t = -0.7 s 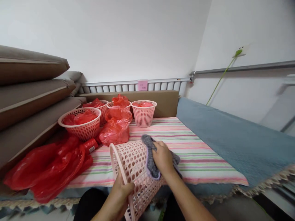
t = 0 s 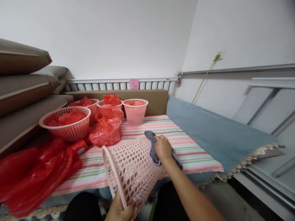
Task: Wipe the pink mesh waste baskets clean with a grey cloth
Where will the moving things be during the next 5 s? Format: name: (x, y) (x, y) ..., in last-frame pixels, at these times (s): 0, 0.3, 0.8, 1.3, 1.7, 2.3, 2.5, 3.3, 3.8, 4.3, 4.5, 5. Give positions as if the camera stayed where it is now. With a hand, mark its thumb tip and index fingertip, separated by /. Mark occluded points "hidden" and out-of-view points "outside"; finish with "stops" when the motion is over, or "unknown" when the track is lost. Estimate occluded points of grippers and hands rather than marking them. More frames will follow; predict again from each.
pink mesh waste basket: (132, 170) (146, 158) (133, 169) (129, 174) (133, 172) (150, 158) (147, 159) (138, 163) (134, 167) (133, 166) (132, 166) (131, 168)
grey cloth with purple trim: (159, 150) (126, 167) (162, 151) (149, 157) (135, 166) (130, 167) (137, 166) (131, 165) (166, 152) (133, 167) (162, 150) (158, 153)
left hand: (137, 197)/(130, 174) (135, 195)/(132, 175) (134, 197)/(129, 171) (132, 189)/(127, 162) (133, 197)/(124, 171) (135, 200)/(131, 181) unknown
right hand: (157, 141)/(154, 137) (118, 163)/(112, 159) (160, 143)/(157, 138) (143, 148)/(140, 144) (131, 157)/(125, 151) (120, 162)/(117, 159) (134, 155)/(129, 152) (131, 161)/(124, 153) (164, 145)/(161, 141) (132, 158)/(124, 151) (159, 143)/(156, 140) (156, 145)/(154, 141)

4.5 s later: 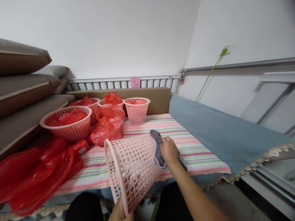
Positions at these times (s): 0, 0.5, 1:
grey cloth with purple trim: (164, 150) (160, 153) (135, 163)
left hand: (134, 201)/(135, 181) (133, 184)/(124, 163) (135, 196)/(128, 173)
right hand: (161, 143)/(158, 140) (157, 145)/(156, 141) (133, 156)/(128, 149)

